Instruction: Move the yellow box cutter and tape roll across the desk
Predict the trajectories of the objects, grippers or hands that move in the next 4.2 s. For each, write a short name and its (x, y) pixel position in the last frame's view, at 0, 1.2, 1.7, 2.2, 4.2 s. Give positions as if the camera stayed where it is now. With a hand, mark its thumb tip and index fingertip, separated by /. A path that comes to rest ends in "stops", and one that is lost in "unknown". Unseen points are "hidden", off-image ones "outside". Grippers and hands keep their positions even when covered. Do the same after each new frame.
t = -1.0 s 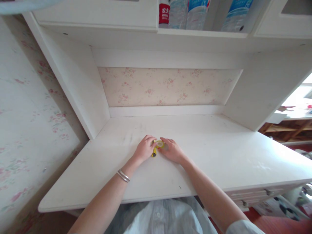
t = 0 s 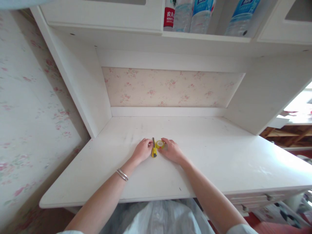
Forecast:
yellow box cutter: (154, 148) (154, 148) (154, 148) (154, 148) (197, 144)
small yellow tape roll: (160, 144) (159, 143) (159, 143) (160, 143) (205, 144)
small yellow tape roll: (160, 147) (159, 147) (159, 146) (160, 146) (205, 148)
left hand: (153, 143)/(153, 143) (153, 146)/(154, 145) (153, 146)/(153, 145) (152, 146)/(154, 145) (202, 151)/(195, 151)
right hand: (161, 149)/(161, 139) (162, 147)/(162, 139) (158, 148)/(161, 139) (160, 149)/(162, 138) (223, 146)/(225, 145)

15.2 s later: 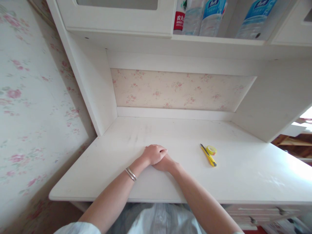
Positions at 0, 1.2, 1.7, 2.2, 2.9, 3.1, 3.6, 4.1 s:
yellow box cutter: (208, 155) (208, 155) (208, 155) (171, 144) (165, 136) (165, 136) (168, 135) (151, 133)
small yellow tape roll: (212, 150) (212, 150) (197, 145) (173, 133) (176, 132) (176, 132) (177, 133) (175, 135)
small yellow tape roll: (211, 153) (211, 153) (197, 147) (172, 136) (175, 136) (175, 136) (176, 139) (175, 142)
left hand: (167, 150)/(167, 154) (175, 158)/(176, 158) (192, 164)/(191, 153) (174, 147)/(172, 142) (171, 145)/(172, 141) (167, 144)/(170, 142) (164, 143)/(170, 140) (147, 138)/(150, 134)
right hand: (150, 159)/(145, 149) (210, 148)/(202, 138) (196, 148)/(192, 143) (171, 138)/(172, 133) (175, 139)/(176, 135) (175, 139)/(176, 134) (175, 141)/(175, 134) (174, 143)/(173, 136)

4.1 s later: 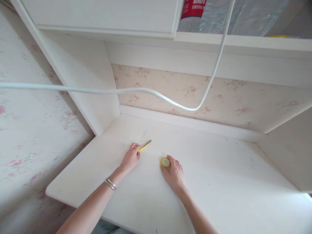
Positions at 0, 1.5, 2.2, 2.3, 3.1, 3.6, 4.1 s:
yellow box cutter: (142, 148) (126, 140) (126, 140) (126, 140) (126, 140) (128, 138) hidden
small yellow tape roll: (166, 162) (132, 154) (130, 149) (129, 148) (130, 133) (130, 133) (130, 123)
small yellow tape roll: (166, 166) (132, 158) (131, 151) (130, 149) (128, 145) (128, 145) (132, 133)
left hand: (138, 153)/(142, 149) (132, 159)/(137, 149) (131, 152)/(133, 149) (130, 151)/(133, 147) (129, 132)/(130, 131) (129, 144)/(133, 134) (131, 131)/(134, 124)
right hand: (165, 167)/(167, 157) (138, 164)/(141, 154) (140, 173)/(138, 167) (140, 172)/(138, 168) (144, 167)/(142, 166) stops

